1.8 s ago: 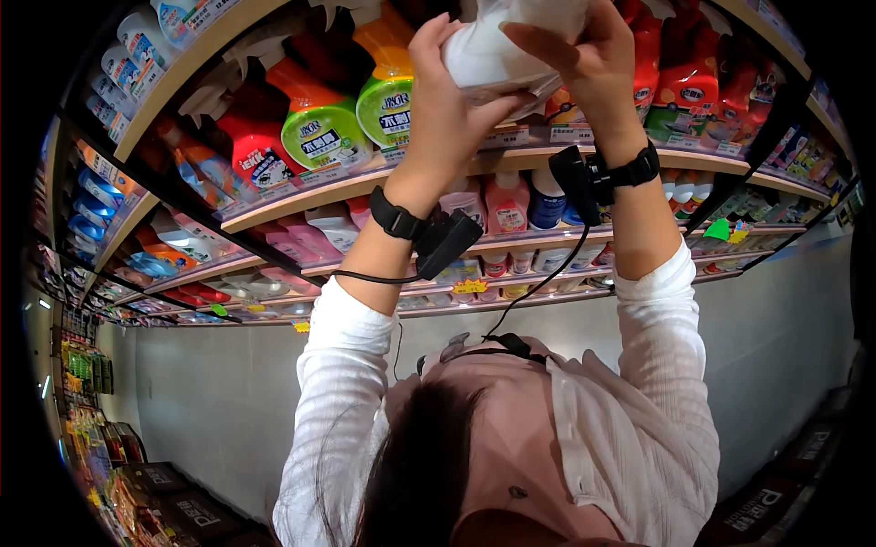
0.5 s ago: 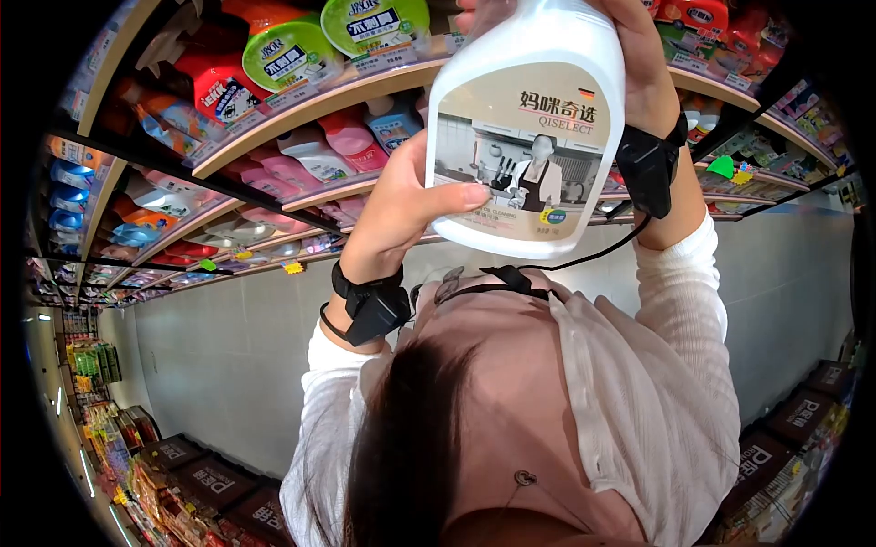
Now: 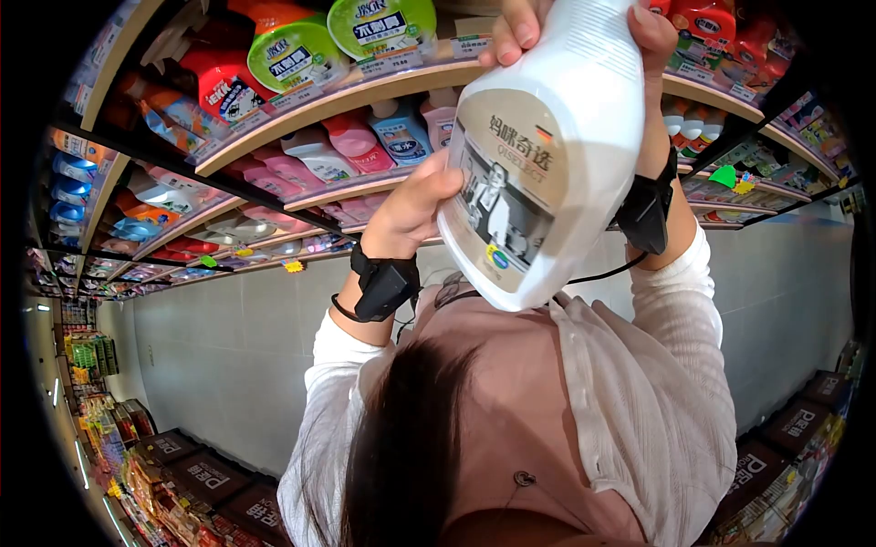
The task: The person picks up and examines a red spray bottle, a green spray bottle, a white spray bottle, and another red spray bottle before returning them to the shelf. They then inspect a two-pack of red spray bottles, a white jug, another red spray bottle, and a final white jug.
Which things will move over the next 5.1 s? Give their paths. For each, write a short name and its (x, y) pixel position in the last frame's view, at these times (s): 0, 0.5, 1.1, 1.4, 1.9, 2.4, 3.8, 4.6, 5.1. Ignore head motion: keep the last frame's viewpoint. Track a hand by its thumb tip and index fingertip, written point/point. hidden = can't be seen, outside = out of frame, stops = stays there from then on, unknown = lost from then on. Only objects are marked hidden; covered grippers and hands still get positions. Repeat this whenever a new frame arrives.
white spray bottle: (545, 148) (517, 83) (452, 124) (437, 142) (436, 142) (521, 145) outside outside outside
left hand: (456, 174)/(491, 138) (539, 170)/(471, 84) (468, 202)/(451, 126) (440, 230)/(427, 149) (433, 223)/(423, 146) (492, 209)/(495, 127) outside outside outside
right hand: (668, 13)/outside outside (719, 37)/(553, 6) (736, 62)/(559, 15) (731, 48)/(548, 2) (614, 57)/(423, 20) unknown

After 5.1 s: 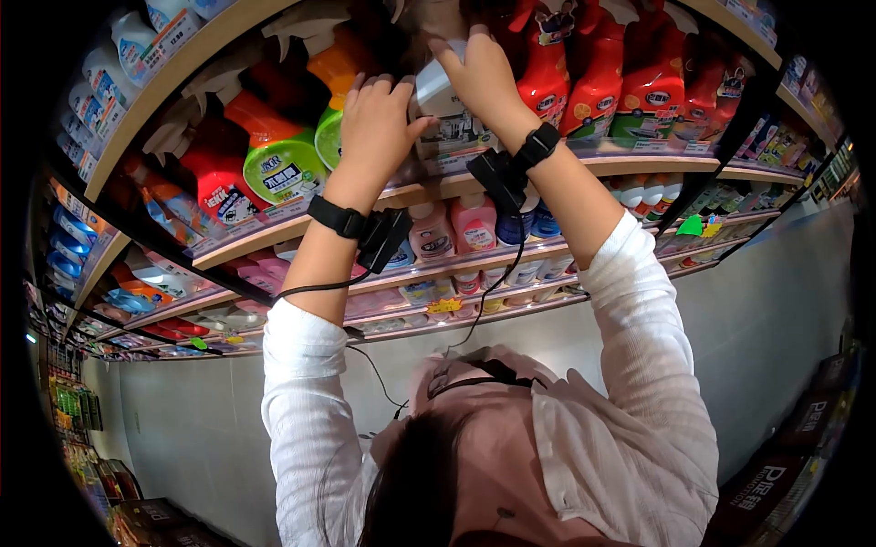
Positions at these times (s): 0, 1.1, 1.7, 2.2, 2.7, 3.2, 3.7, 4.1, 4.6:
red spray bottle with orange label: (543, 77) (550, 58) (586, 73) (633, 181) (637, 183) (652, 192) (675, 215) (655, 178) (677, 211)
left hand: (429, 117)/(413, 81) (559, 108)/(520, 60) (602, 118)/(563, 63) (644, 201)/(593, 123) (633, 238)/(596, 191) (648, 244)/(619, 201) (657, 258)/(630, 219) (659, 261)/(622, 186) (662, 266)/(630, 209)
right hand: (426, 49)/(461, 46) (527, 65)/(549, 45) (583, 71)/(583, 20) (644, 147)/(611, 127) (667, 134)/(635, 120) (686, 137)/(654, 123) (715, 143)/(684, 123) (675, 133)/(664, 120) (725, 158)/(676, 123)

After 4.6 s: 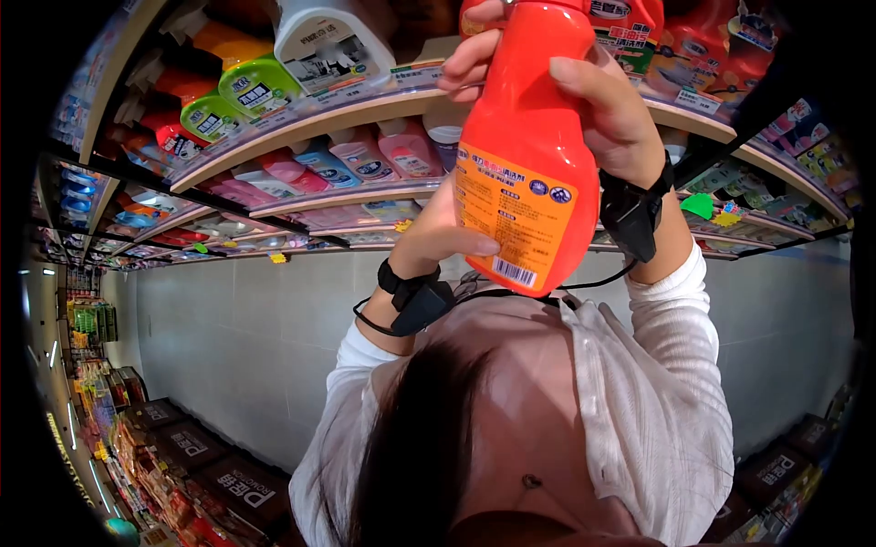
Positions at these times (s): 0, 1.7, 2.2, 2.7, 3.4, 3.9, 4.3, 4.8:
red spray bottle with orange label: (528, 164) hidden outside (409, 8) (418, 26) outside (415, 15) (415, 15)

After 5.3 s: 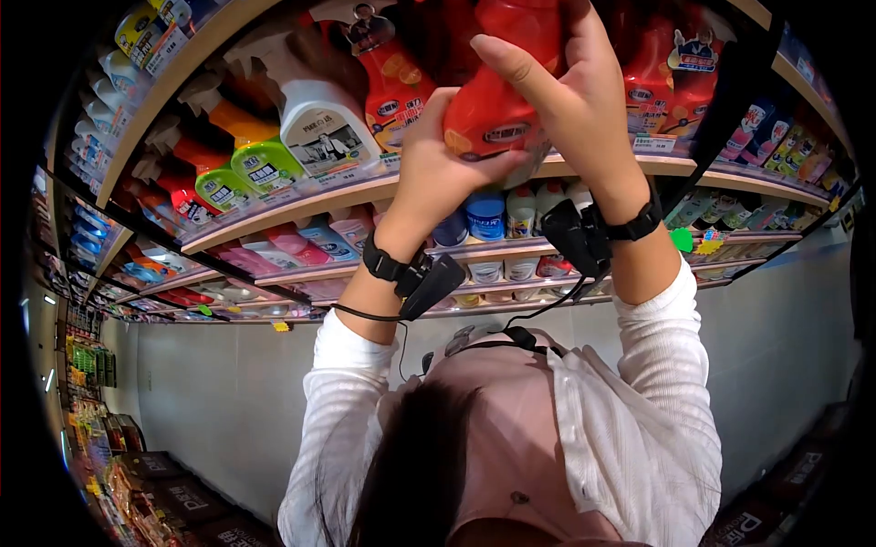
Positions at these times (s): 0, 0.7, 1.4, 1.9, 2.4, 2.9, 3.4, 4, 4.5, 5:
small red spray bottle with green label: (500, 98) (565, 198) (549, 221) (544, 183) (519, 198) (544, 223) (483, 79) (468, 83) (465, 87) (459, 85)
left hand: (520, 158)/(481, 99) (524, 261)/(523, 190) (504, 282)/(523, 227) (500, 255)/(489, 170) (520, 255)/(506, 197) (508, 270)/(521, 206) (475, 81)/(457, 25) (443, 97)/(436, 61) (437, 105)/(431, 71) (443, 106)/(430, 73)
right hand: (487, 49)/outside (626, 130)/(548, 104) (619, 134)/(530, 118) (572, 124)/(550, 107) (521, 132)/(506, 102) (567, 180)/(504, 153) (471, 14)/outside (440, 49)/(471, 27) (437, 53)/(483, 32) (443, 58)/(477, 36)

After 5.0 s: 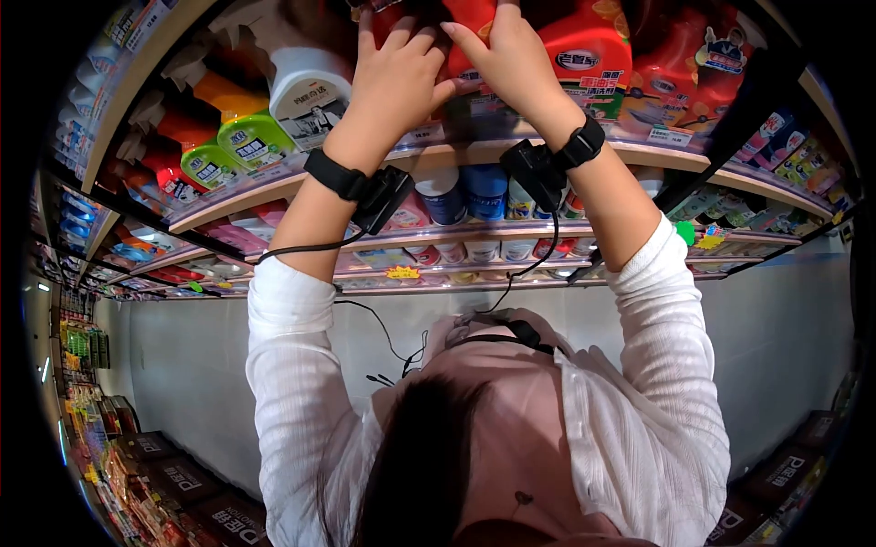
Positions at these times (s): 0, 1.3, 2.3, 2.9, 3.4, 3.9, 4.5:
large red spray bottle with green label: (589, 60) (589, 38) (740, 98) (692, 215) (674, 218) (658, 188) (651, 203)
left hand: (450, 79)/(437, 43) (561, 105)/(552, 61) (643, 161)/(584, 60) (619, 258)/(612, 204) (608, 256)/(586, 201) (607, 287)/(541, 162) (517, 197)/(614, 209)
right hand: (453, 27)/(492, 6) outside (778, 51)/(766, 23) (756, 119)/(704, 93) (737, 120)/(703, 107) (732, 96)/(705, 96) (741, 141)/(709, 111)

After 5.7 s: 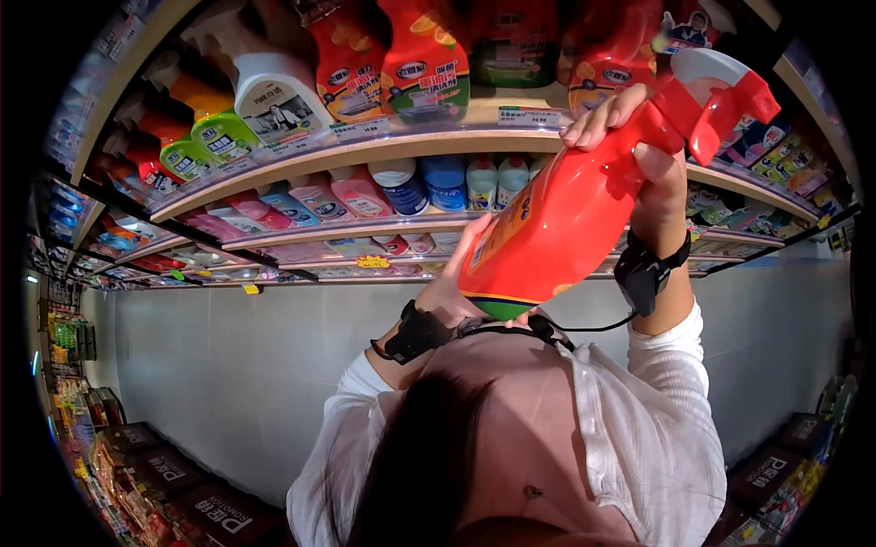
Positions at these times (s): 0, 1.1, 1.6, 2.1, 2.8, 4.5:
large red spray bottle with green label: (561, 219) (548, 42) (536, 48) (532, 40) (549, 22) hidden
two-pack of red spray bottles: (616, 57) (616, 57) (616, 57) (616, 57) (616, 57) (675, 145)
left hand: (481, 209)/(544, 233) (521, 54)/outside (513, 58)/(502, 28) (514, 58)/(508, 28) (544, 102)/(529, 30) (696, 101)/(675, 36)
right hand: (645, 154)/(615, 113) outside outside outside (565, 68)/(600, 30) (759, 91)/(781, 54)

